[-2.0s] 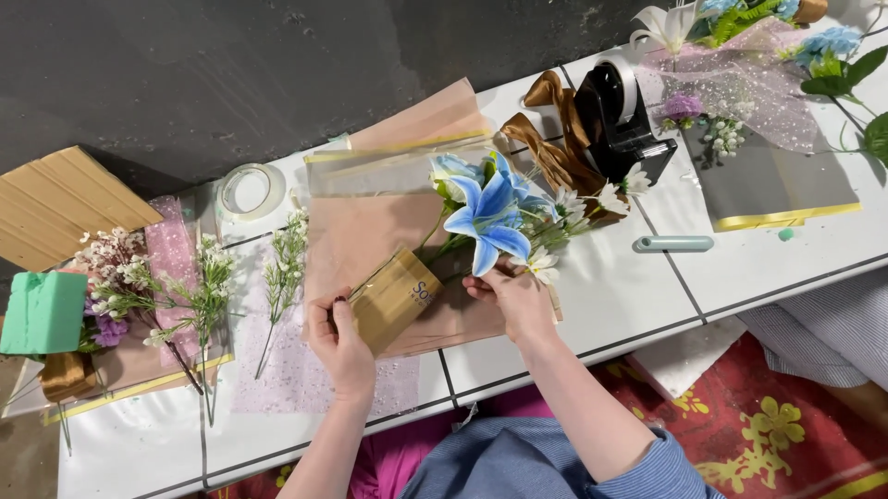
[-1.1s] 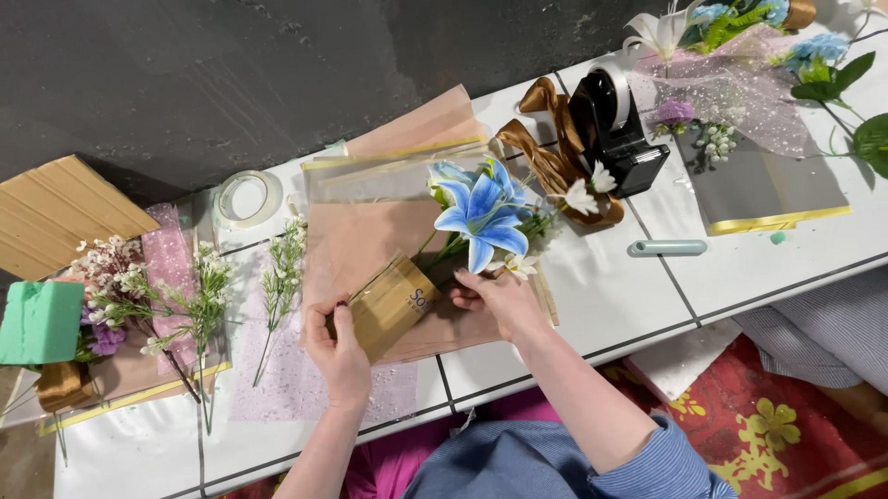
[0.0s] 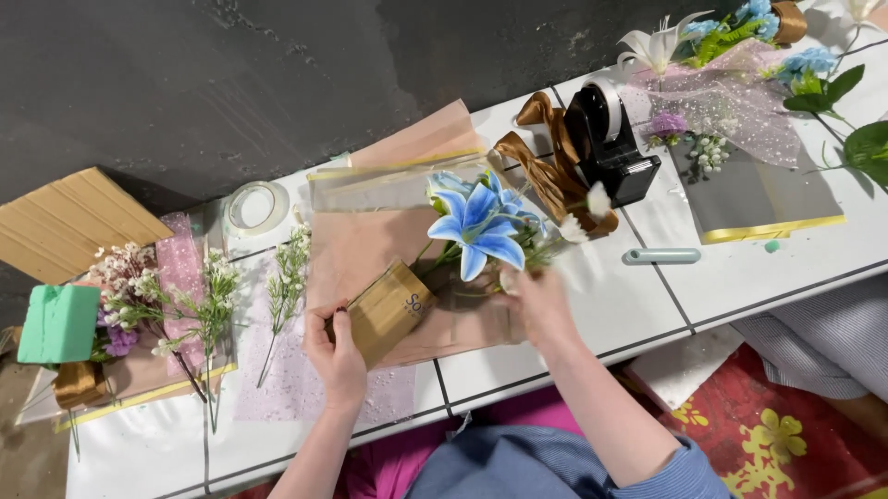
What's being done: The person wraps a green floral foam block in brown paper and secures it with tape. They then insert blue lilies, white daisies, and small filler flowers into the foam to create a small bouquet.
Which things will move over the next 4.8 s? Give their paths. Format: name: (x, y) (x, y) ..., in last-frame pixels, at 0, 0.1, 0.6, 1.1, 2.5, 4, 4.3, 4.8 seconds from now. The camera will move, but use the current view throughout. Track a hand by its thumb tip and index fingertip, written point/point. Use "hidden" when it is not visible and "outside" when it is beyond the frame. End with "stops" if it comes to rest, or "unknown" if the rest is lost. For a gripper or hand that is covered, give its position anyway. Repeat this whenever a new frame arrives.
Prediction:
blue lily bouquet in cardboard-wrapped base: (425, 274) (423, 274) (416, 278) (405, 281) (405, 281) (396, 264) (389, 273) (384, 270)
white daisy stem: (558, 238) (555, 242) (556, 240) (528, 251) (528, 251) (550, 187) (546, 185) (538, 183)
white filler flower sprig: (208, 313) (208, 313) (208, 313) (208, 313) (213, 232) (397, 141) (364, 154) (347, 153)
white filler flower sprig: (218, 288) (218, 288) (218, 288) (218, 288) (197, 256) (226, 289) stops
left hand: (339, 312)/(344, 309) (336, 311)/(342, 311) (383, 335)/(340, 296) (218, 365)/(194, 373) (216, 343)/(218, 328) (389, 346)/(318, 313) (382, 349)/(314, 318) (378, 348)/(310, 317)
right hand: (503, 263)/(500, 255) (536, 258)/(550, 250) (468, 234)/(461, 194) (462, 263)/(450, 259) (264, 327)/(262, 319) (372, 227)/(389, 266) (334, 247)/(361, 276) (328, 237)/(359, 267)

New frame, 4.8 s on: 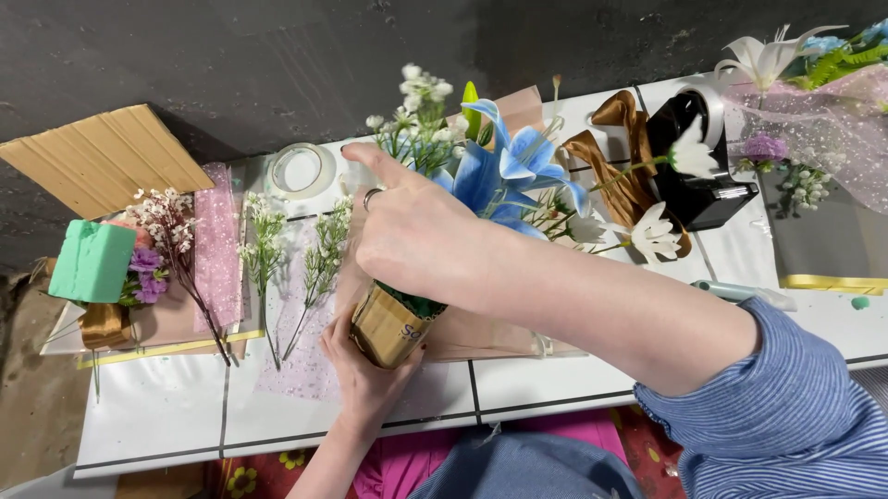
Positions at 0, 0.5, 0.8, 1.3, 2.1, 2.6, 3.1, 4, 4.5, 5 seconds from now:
blue lily bouquet in cardboard-wrapped base: (433, 266) (431, 257) (428, 254) (425, 249) (432, 243) (427, 243) (427, 243) (426, 236) stops
white daisy stem: (624, 201) (616, 197) (613, 185) (596, 175) (591, 171) (582, 166) (595, 180) (574, 162) (569, 160) (564, 156)
white filler flower sprig: (419, 136) (396, 166) (390, 170) (396, 179) (402, 198) (405, 200) (403, 190) (397, 183) (389, 182) (395, 174)
left hand: (413, 347)/(351, 306) (419, 344)/(350, 307) (419, 340)/(353, 304) (424, 336)/(353, 303) (423, 336)/(354, 302) (427, 337)/(352, 304) (427, 337)/(354, 305) (422, 334)/(352, 298) stops
right hand: (391, 228)/(419, 265) (394, 254)/(398, 276) (385, 245)/(412, 276) (402, 257)/(379, 260) (432, 246)/(414, 224) (438, 273)/(446, 262) (400, 234)/(414, 260) (395, 234)/(413, 225) (398, 234)/(410, 230) (408, 240)/(392, 243)

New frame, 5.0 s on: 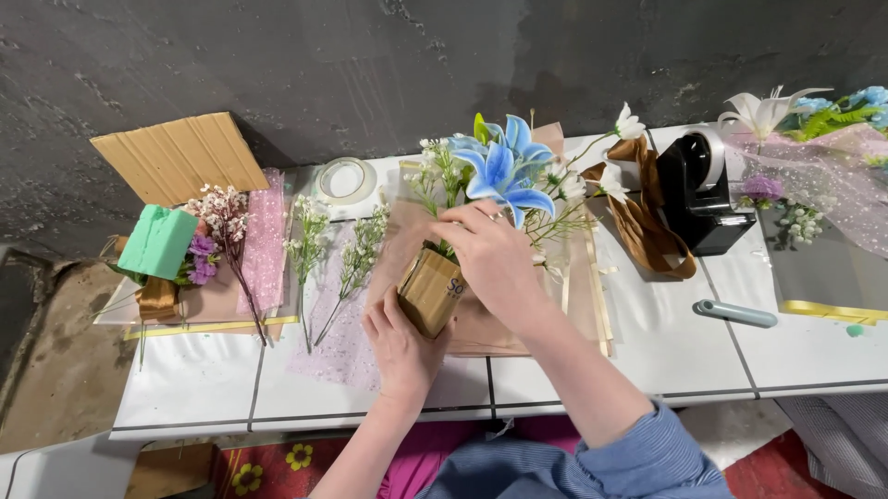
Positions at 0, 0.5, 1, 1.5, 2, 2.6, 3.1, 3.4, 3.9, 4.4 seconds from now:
blue lily bouquet in cardboard-wrapped base: (455, 236) (457, 237) (453, 232) (514, 255) (502, 259) (509, 266) (514, 270) (525, 240) (530, 222) (554, 246)
white daisy stem: (586, 173) (579, 169) (564, 163) (601, 131) (540, 134) (543, 108) (554, 97) (642, 48) (583, 30) (682, 49)
white filler flower sprig: (441, 177) (444, 176) (441, 185) (478, 207) (460, 227) (453, 242) (460, 248) (464, 240) (472, 204) (523, 198)
left hand: (451, 323)/(391, 283) (454, 323)/(391, 285) (452, 322)/(388, 285) (457, 281)/(460, 266) (480, 267)/(472, 260) (486, 272)/(487, 266) (487, 280)/(488, 255) (501, 247)/(508, 252) (493, 223)/(504, 222) (518, 249)/(520, 217)
right hand: (450, 230)/(435, 233) (440, 227)/(437, 232) (456, 254)/(444, 237) (524, 307)/(527, 245) (531, 306)/(536, 257) (536, 321)/(534, 266) (538, 329)/(543, 274) (534, 291)/(570, 227) (541, 280)/(562, 218) (569, 314)/(590, 256)

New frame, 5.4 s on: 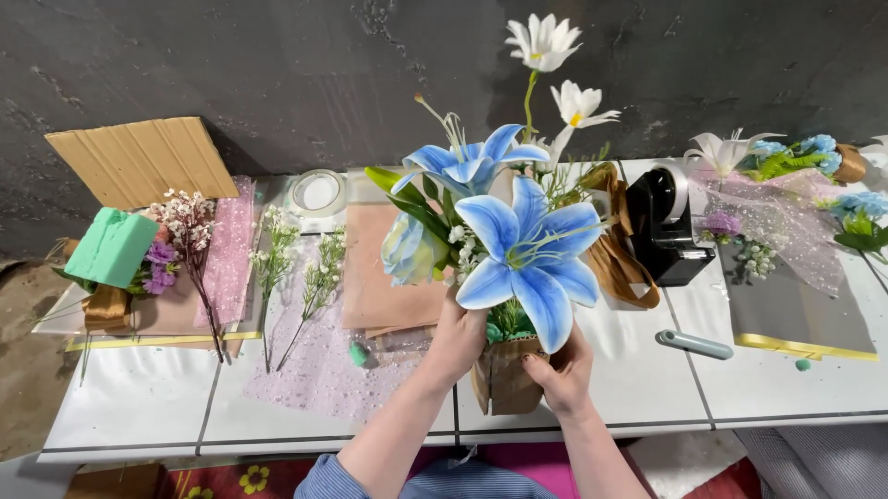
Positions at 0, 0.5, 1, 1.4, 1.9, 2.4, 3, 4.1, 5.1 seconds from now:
blue lily bouquet in cardboard-wrapped base: (508, 288) (513, 293) (631, 241) (630, 233) (498, 264) (495, 269) stops
white daisy stem: (552, 111) (527, 130) (757, 88) (732, 105) (518, 164) (517, 187) (517, 187) hidden (556, 166)
white filler flower sprig: (469, 249) (460, 244) (622, 191) (618, 182) (466, 230) (465, 237) (465, 237) hidden (487, 236)
white filler flower sprig: (320, 281) (320, 281) (320, 281) (320, 281) (320, 281) (316, 285) (292, 263) (558, 192) (590, 202)
white filler flower sprig: (273, 262) (273, 262) (273, 262) (273, 262) (273, 262) (277, 266) (274, 259) (423, 209) (376, 216)
peach wrapping paper sheets: (395, 284) (395, 284) (425, 269) (417, 272) stops
left hand: (492, 283)/(511, 287) (481, 290)/(482, 260) (493, 351)/(501, 317) (310, 316)/(313, 305) (266, 325)/(256, 330) (301, 338)/(280, 336) (262, 327)/(260, 329) (401, 312)/(407, 300) (509, 334)/(469, 334)
right hand: (527, 353)/(537, 310) (527, 352)/(538, 305) (643, 303)/(665, 256) (643, 281)/(657, 239) (515, 295)/(524, 272) (518, 299)/(526, 278) (525, 314)/(521, 304) (495, 272)/(505, 265) (539, 252)/(546, 253)

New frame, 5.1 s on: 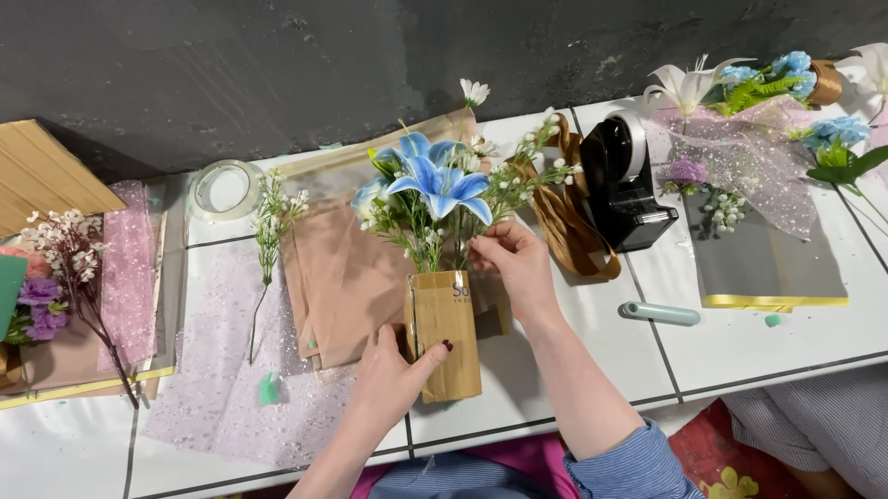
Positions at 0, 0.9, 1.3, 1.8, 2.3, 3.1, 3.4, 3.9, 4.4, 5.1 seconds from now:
blue lily bouquet in cardboard-wrapped base: (438, 263) (432, 281) (429, 279) (413, 258) (415, 255) stops
white daisy stem: (476, 141) (602, 112) (601, 110) (523, 82) (519, 82) (495, 78) stops
white filler flower sprig: (409, 233) (382, 268) (381, 260) (352, 218) (353, 215) (346, 211) stops
white filler flower sprig: (524, 177) (618, 208) (618, 206) (547, 189) (538, 195) (509, 189) (503, 202) (492, 197) (498, 210) (502, 209)
left hand: (446, 344)/(407, 342) (399, 384)/(375, 317) (403, 380)/(372, 313) (398, 359)/(371, 306) stops
right hand: (473, 241)/(482, 242) (499, 290)/(518, 255) (485, 297)/(505, 274) (450, 281)/(473, 286) (450, 264)/(464, 277) (447, 263)/(458, 292) (431, 277)/(442, 292) (439, 263)/(462, 289) (455, 258)/(465, 270) (500, 228)/(506, 225)

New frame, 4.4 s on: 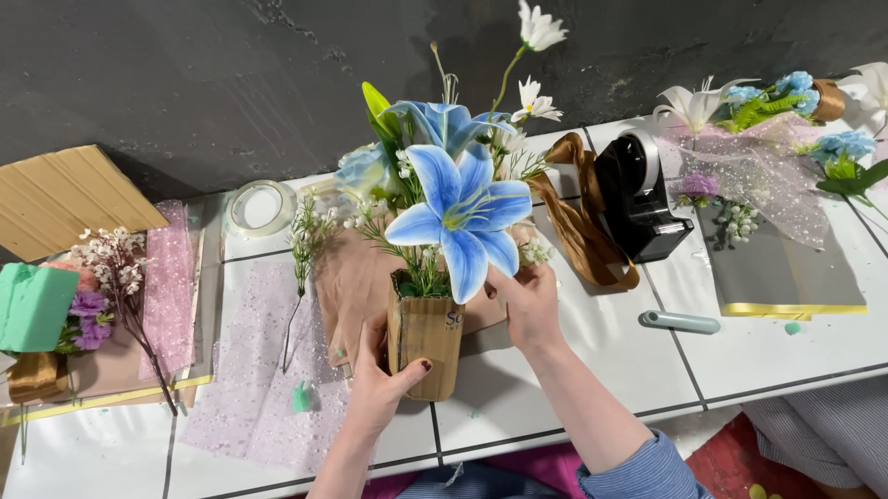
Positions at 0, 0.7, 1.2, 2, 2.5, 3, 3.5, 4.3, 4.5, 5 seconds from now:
blue lily bouquet in cardboard-wrapped base: (436, 263) (435, 264) (437, 242) (458, 242) (448, 259) (453, 284) (459, 295) (453, 299) (451, 298) (449, 309)
white daisy stem: (524, 100) (526, 102) (487, 50) (522, 47) (460, 61) (369, 123) (371, 123) (367, 124) (365, 123) (357, 126)
white filler flower sprig: (377, 225) (378, 225) (379, 215) (402, 212) hidden hidden hidden hidden hidden hidden
white filler flower sprig: (522, 222) (523, 222) (530, 188) (556, 200) (520, 195) hidden hidden hidden hidden hidden
white filler flower sprig: (305, 241) (305, 241) (305, 241) (167, 223) (216, 204) (267, 283) (272, 284) (271, 295) (263, 305) (271, 311)
left hand: (427, 362)/(401, 314) (428, 362)/(398, 311) (443, 357)/(404, 300) (240, 274)/(237, 268) (314, 259)/(300, 240) (364, 314)/(350, 299) (360, 329)/(359, 323) (397, 345)/(405, 339) (381, 339)/(395, 339) (392, 353)/(404, 351)
right hand: (483, 266)/(492, 278) (524, 239)/(529, 236) (458, 335)/(459, 281) (470, 334)/(469, 292) (472, 338)/(463, 295) (506, 336)/(481, 296) (518, 345)/(490, 305) (511, 342)/(483, 307) (509, 342)/(480, 305) (505, 348)/(475, 314)

